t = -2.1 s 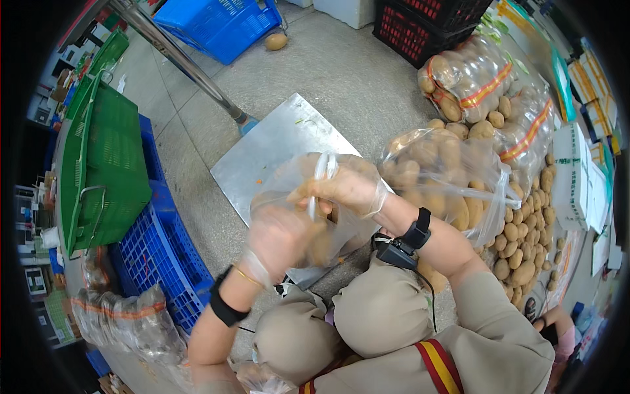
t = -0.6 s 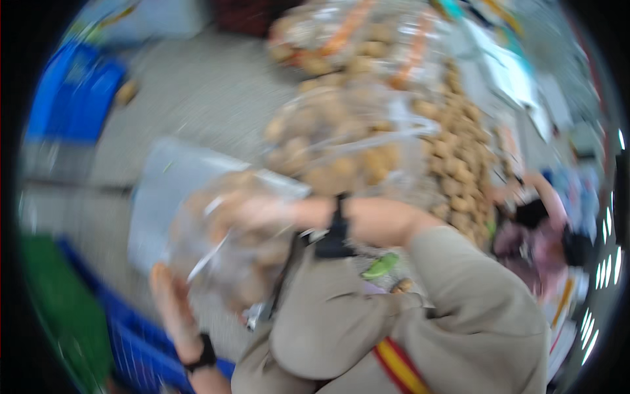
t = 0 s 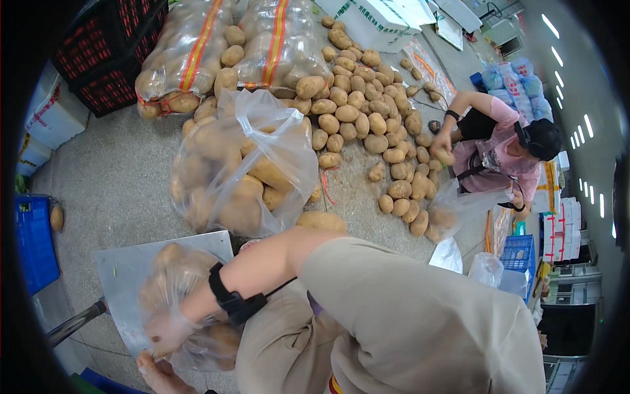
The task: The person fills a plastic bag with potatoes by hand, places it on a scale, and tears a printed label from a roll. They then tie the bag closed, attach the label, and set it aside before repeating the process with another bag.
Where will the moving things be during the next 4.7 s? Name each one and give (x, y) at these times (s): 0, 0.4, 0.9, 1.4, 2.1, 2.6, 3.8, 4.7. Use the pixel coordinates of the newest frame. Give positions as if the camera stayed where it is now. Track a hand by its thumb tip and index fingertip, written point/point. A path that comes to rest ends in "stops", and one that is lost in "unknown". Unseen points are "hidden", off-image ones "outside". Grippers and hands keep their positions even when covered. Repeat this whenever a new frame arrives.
left hand: (145, 355)/(153, 354) (130, 345)/(129, 332) (173, 360)/(178, 368) (176, 326)/(175, 317) (178, 329)/(177, 327) (180, 328)/(177, 323) (298, 384)/(302, 382) unknown
right hand: (166, 351)/(155, 338) (177, 352)/(176, 348) (168, 337)/(178, 338) (185, 326)/(178, 324) (191, 322)/(183, 324) (194, 315)/(183, 319) (146, 218)/(142, 215) unknown

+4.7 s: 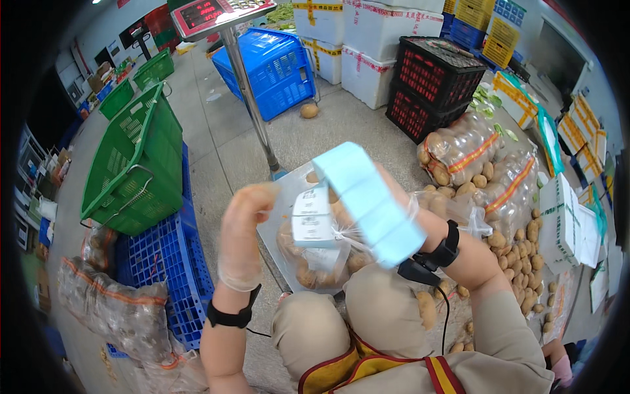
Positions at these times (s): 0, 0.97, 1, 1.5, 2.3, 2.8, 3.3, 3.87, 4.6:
blue-backed strip of labels: (349, 192) (325, 225) (326, 227) (307, 222) (327, 222) (329, 217) (333, 212) (334, 217) (320, 232)
left hand: (259, 201)/(274, 190) (310, 207)/(316, 204) (309, 206)/(314, 204) (301, 215)/(306, 213) (326, 243)/(330, 220) (327, 244)/(335, 219) (326, 240)/(333, 224) (322, 229)/(337, 227) (320, 223)/(324, 221)
right hand: (336, 187)/(322, 173) (352, 218)/(333, 210) (353, 223)/(333, 226) (340, 207)/(332, 237) (339, 167)/(328, 151) (340, 161)/(331, 146) (341, 154)/(335, 143) (338, 151)/(334, 142) (324, 199)/(322, 192)

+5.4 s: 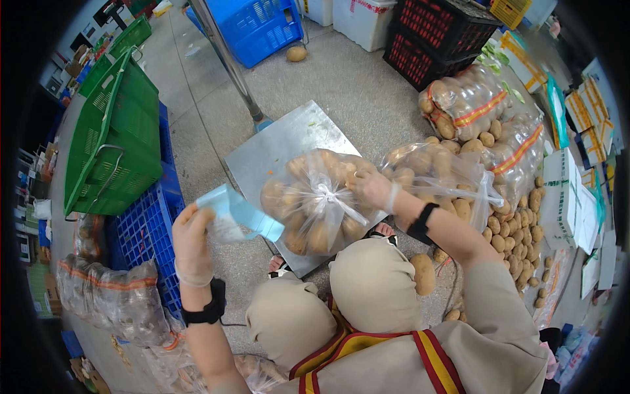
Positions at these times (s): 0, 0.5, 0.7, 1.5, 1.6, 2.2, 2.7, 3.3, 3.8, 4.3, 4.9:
knotted clear bag of potatoes: (317, 202) (317, 202) (317, 202) (316, 193) (317, 196) (187, 296) outside (221, 388) stops
open clear bag of potatoes: (438, 182) (438, 182) (438, 182) (438, 182) (438, 182) (438, 182) (438, 182) (438, 182) (440, 194) (443, 186) (473, 179)
blue-backed strip of labels: (236, 212) (241, 282) (254, 266) stops
small white printed label: (354, 175) (347, 174) (347, 174) (354, 168) (355, 169) (151, 301) (175, 393) hidden hidden hidden hidden
left hand: (209, 212)/(215, 200) (238, 308)/(239, 302) (260, 240)/(247, 229) (350, 181)/(350, 176) (349, 179)/(349, 176) (189, 260)/(196, 260) outside (213, 390)/(212, 393) (203, 194)/(198, 168) (459, 195)/(456, 188) (421, 97)/(421, 104)
right hand: (363, 186)/(364, 183) (363, 207)/(366, 205) (362, 193)/(360, 188) (396, 182)/(377, 201) (396, 178)/(379, 191) (383, 140)/(374, 139) (408, 127)/(408, 130) (432, 139)/(427, 134) (480, 193)/(501, 182) (484, 214)/(478, 206) (530, 217)/(522, 207)

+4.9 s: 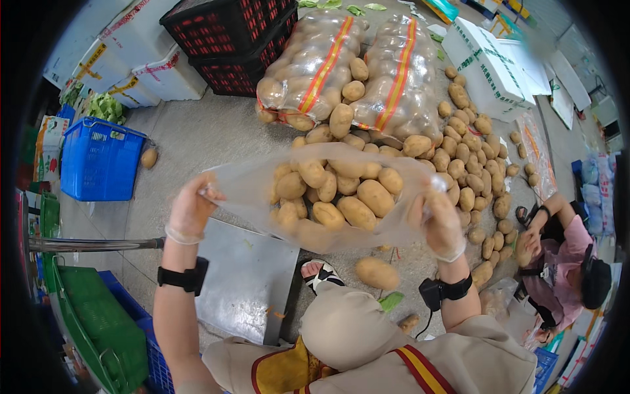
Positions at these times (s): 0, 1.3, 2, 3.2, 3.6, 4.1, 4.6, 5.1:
open clear bag of potatoes: (330, 195) outside (173, 326) (205, 321) (200, 321) (206, 315) stops
blue-backed strip of labels: outside outside outside outside (278, 357) outside outside outside

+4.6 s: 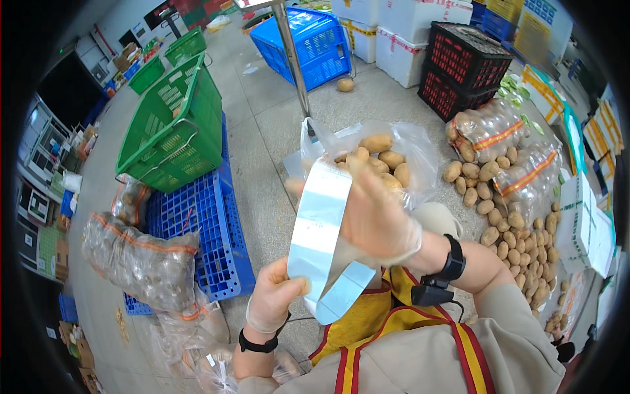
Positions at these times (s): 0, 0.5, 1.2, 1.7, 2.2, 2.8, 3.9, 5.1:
blue-backed strip of labels: (317, 231) (341, 204) (342, 205) (347, 206) (345, 192) (342, 181) (360, 210) (323, 195)
left hand: (303, 281)/(314, 260) (302, 286)/(313, 272) (305, 281)/(316, 267) (305, 284)/(316, 270) (296, 280)/(304, 270) (324, 235)/(303, 196) (358, 216)/(358, 194) (361, 223)/(357, 196)
right hand: (350, 171)/(307, 177) (376, 131)/(356, 137) (381, 130)/(362, 138) (389, 128)/(372, 134) (391, 127)/(373, 133) (354, 190)/(334, 192) (391, 180)/(384, 179) (371, 204)/(375, 196)

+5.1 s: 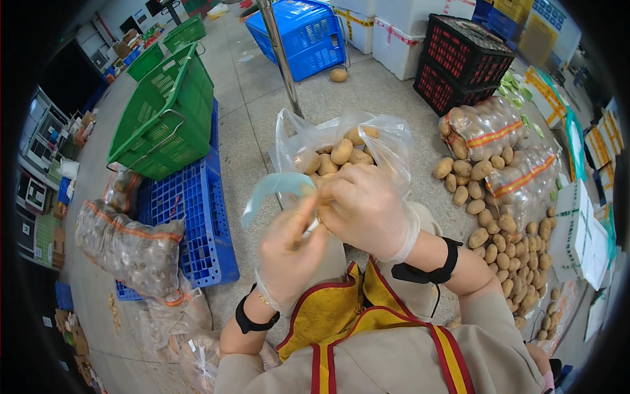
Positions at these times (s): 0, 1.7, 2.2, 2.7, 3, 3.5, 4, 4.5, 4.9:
open clear bag of potatoes: (343, 158) (343, 158) (376, 136) (376, 143) (390, 128) (352, 151) (370, 151) (354, 177) (402, 182)
blue-backed strip of labels: (281, 192) (284, 234) (284, 234) (284, 234) (284, 234) (284, 234) (284, 234) hidden hidden
small white printed label: hidden (438, 144) (448, 145) (445, 148) (448, 147) (417, 131) (380, 116) hidden hidden
left hand: (316, 223)/(311, 194) (238, 240)/(228, 226) (349, 135)/(337, 128) (340, 141)/(344, 149) (364, 123)/(367, 131) (343, 201)/(354, 198) (319, 167)/(321, 175) (252, 131)/(258, 134) (319, 133)/(333, 140)
right hand: (328, 203)/(330, 196) (449, 144)/(446, 147) (456, 147)/(453, 148) (455, 151)/(452, 152) (456, 150)/(454, 149) (376, 131)/(375, 128) (399, 140)/(394, 135) (461, 263)/(460, 261) (352, 197)/(354, 166)

